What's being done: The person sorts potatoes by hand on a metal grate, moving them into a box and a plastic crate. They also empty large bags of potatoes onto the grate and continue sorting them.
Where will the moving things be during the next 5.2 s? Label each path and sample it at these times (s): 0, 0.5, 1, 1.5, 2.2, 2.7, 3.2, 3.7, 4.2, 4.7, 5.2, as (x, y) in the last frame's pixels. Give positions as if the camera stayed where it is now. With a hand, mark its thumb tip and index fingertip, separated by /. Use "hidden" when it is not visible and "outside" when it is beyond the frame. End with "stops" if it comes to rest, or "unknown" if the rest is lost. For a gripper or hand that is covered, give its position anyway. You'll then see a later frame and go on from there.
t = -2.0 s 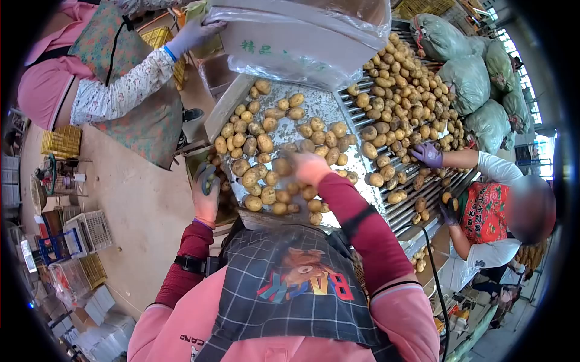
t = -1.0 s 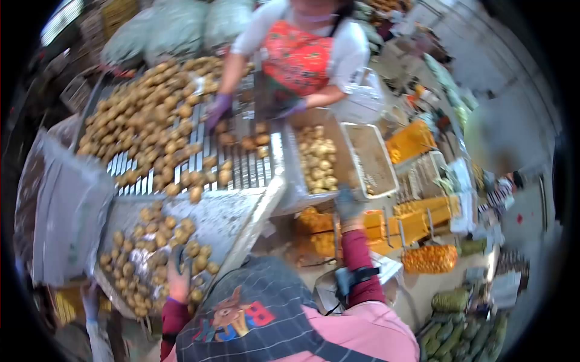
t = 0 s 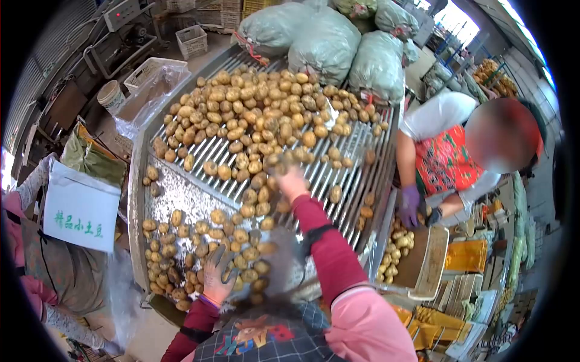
left hand: (232, 270)/(229, 251) (201, 119)/(196, 104) (211, 163)/(202, 153) (196, 305)/(193, 289) (178, 261)/(169, 246) (194, 316)/(190, 301) (223, 312)/(227, 298) (185, 323)/(178, 313) (229, 266)/(227, 248) (223, 293)/(220, 283) (171, 303)/(162, 291)
right hand: (276, 171)/(283, 156) (241, 138)/(243, 131) (214, 151)/(220, 152) (289, 281)/(283, 252) (219, 244)/(219, 235) (341, 301)/(334, 294) (316, 282)/(319, 264) (212, 264)/(207, 256) (387, 263)/(379, 256) (261, 266)/(268, 257) (230, 246)/(229, 233)

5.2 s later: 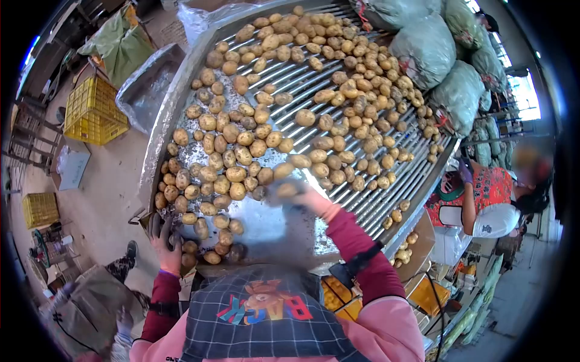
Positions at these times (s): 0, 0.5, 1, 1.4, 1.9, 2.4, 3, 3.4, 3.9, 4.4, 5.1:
brown potato: (286, 189) (363, 236) (405, 260) hidden hidden hidden hidden hidden hidden hidden hidden
brown potato: hidden hidden hidden hidden hidden hidden hidden hidden (262, 202) (400, 273) hidden
left hand: (176, 236)/(171, 220) (252, 169)/(246, 148) (194, 258)/(193, 240) (240, 263)/(250, 250) (169, 259)/(160, 247) (221, 255)/(222, 238) (161, 239)/(159, 228) (238, 253)/(241, 228) (205, 184)/(202, 170) (237, 246)/(240, 228) (240, 249)/(253, 232)
right hand: (281, 198)/(280, 181) (271, 161)/(275, 144) (412, 255)/(406, 249) (278, 215)/(294, 190) (229, 184)/(222, 173) (395, 271)/(390, 261) (244, 252)/(224, 235) (297, 150)/(304, 130) (273, 192)/(254, 196) (397, 267)/(402, 266) (360, 261)/(364, 250)

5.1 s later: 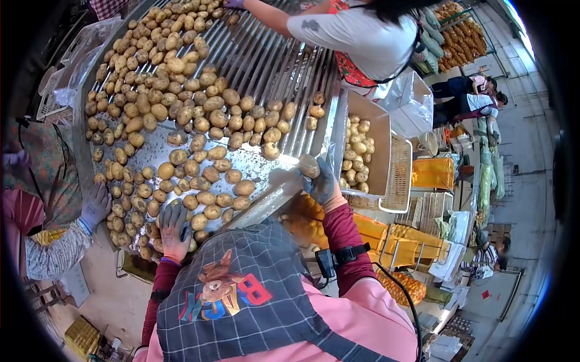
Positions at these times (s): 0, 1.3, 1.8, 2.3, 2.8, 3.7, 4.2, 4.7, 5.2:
large round potato: (309, 167) (308, 178) (372, 169) hidden hidden hidden hidden hidden hidden
left hand: (188, 232)/(185, 210) (187, 231)/(185, 210) (189, 231)/(185, 210) (172, 259)/(168, 245) (160, 267)/(148, 255) (154, 245)/(141, 233) (167, 153)/(160, 142) (167, 192)/(165, 186) (163, 105)/(150, 106)
right hand: (304, 173)/(303, 162) (303, 181)/(298, 171) (366, 164)/(371, 167) (224, 205)/(220, 196) (195, 178)/(187, 164) (166, 194)/(155, 183) (176, 166)/(172, 157) (180, 153)/(176, 147) (165, 104)/(174, 96)

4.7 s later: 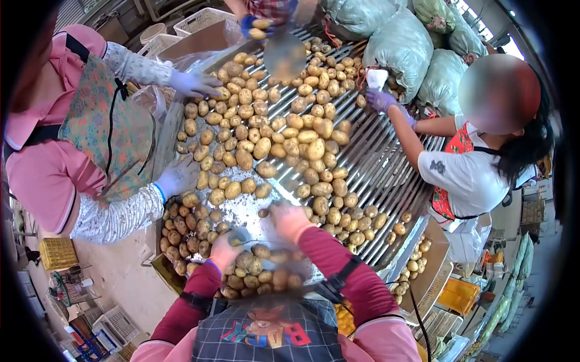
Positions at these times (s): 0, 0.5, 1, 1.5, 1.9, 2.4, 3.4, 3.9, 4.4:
oval yellow potato: hidden hidden hidden (252, 210) (266, 209) (249, 246) hidden hidden hidden
left hand: (244, 244)/(243, 237) (271, 154)/(256, 144) (266, 211)/(258, 191) (260, 221)/(247, 203) (270, 219)/(263, 199) (241, 226)/(247, 214) (243, 274)/(244, 256) (220, 289)/(212, 274) (181, 303)/(178, 291)
right hand: (274, 220)/(272, 210) (281, 168)/(291, 161) (256, 266)/(255, 250) (434, 289)/(427, 284) (297, 260)/(304, 236) (292, 218)/(302, 198) (347, 188)/(367, 173) (384, 259)/(395, 249) (300, 288)/(291, 262)

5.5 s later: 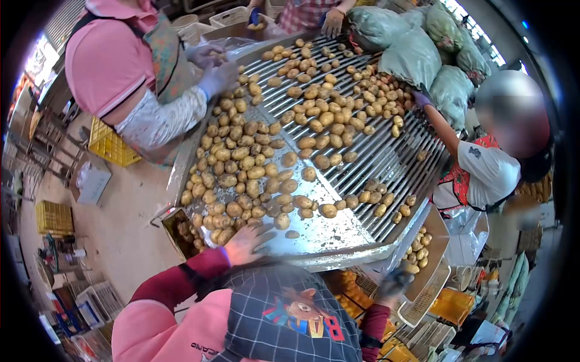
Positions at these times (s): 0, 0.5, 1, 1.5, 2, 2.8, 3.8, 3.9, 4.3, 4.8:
left hand: (267, 253)/(274, 235) (201, 249)/(197, 237) (213, 246)/(209, 232) (259, 181)/(258, 169) (218, 149)/(230, 143) (235, 247)/(233, 228) (246, 234)/(249, 213) (243, 237)/(246, 218) (222, 232)/(223, 215) (240, 245)/(243, 224)
right hand: (409, 276)/(406, 266) (316, 183)/(317, 169) (351, 201)/(344, 192) (392, 264)/(392, 251) (251, 261)/(225, 243) (343, 245)/(347, 240) (279, 208)/(279, 195) (281, 215)/(281, 203) (415, 258)/(410, 248) (306, 242)/(312, 221)

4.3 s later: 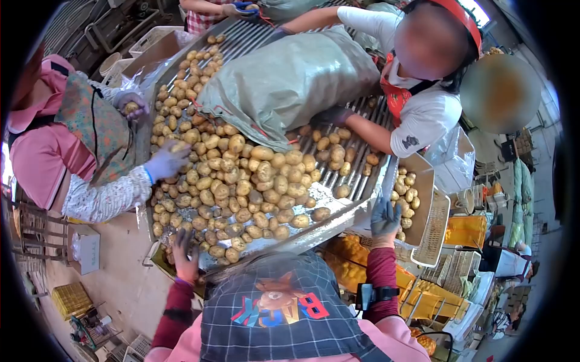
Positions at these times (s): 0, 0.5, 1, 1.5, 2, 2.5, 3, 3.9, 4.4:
left hand: (195, 249)/(189, 233) (218, 254)/(212, 234) (215, 256)/(211, 239) (198, 263)/(194, 251) (212, 263)/(207, 243) (218, 246)/(210, 227) (203, 264)/(197, 250) (194, 309)/(185, 308) (250, 354)/outside
right hand: (399, 204)/(390, 196) (272, 230)/(272, 206) (275, 190)/(274, 167) (305, 230)/(306, 211) (254, 257)/(239, 241) (251, 252)/(253, 246) (307, 221)/(308, 217) (289, 236)/(288, 228) (291, 228)/(291, 220)

